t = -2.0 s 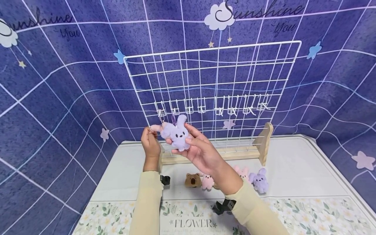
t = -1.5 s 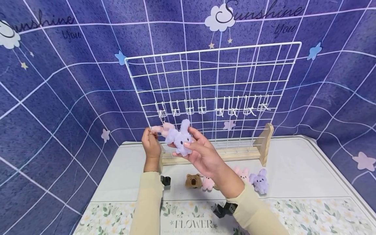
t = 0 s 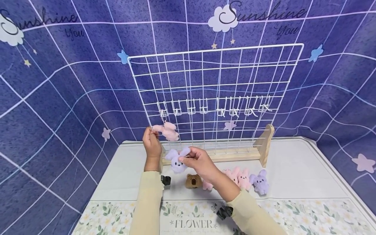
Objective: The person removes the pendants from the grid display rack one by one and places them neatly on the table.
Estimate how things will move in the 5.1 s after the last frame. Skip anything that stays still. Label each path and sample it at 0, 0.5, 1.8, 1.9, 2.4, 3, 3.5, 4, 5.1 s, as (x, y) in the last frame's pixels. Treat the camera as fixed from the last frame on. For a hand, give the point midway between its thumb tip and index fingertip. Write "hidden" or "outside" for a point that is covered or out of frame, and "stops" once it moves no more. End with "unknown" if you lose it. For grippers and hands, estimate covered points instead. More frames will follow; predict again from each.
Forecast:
purple plush bunny pendant: (178, 162) (180, 170) (184, 181) (184, 181) (183, 178) stops
right hand: (176, 159) (177, 166) (178, 175) (178, 175) (177, 166) (174, 148) (171, 143) (168, 138) (168, 136)

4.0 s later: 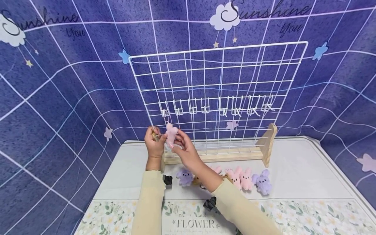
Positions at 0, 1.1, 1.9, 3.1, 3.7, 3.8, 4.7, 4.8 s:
pink plush bunny pendant: (171, 134) (172, 139) (174, 144) (176, 147) (176, 154) (175, 156) (174, 167) (174, 168)
left hand: (157, 134) (156, 131) (151, 131) (151, 130) stops
right hand: (170, 138) (170, 136) (168, 139) (171, 144) (174, 149) (174, 151) (172, 161) (171, 162)

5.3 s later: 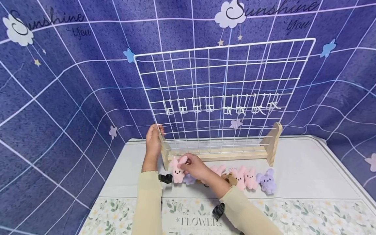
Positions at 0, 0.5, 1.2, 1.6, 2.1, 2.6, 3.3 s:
right hand: (175, 165) (174, 168) (173, 168) (174, 168) (174, 169) (176, 166) (185, 165)

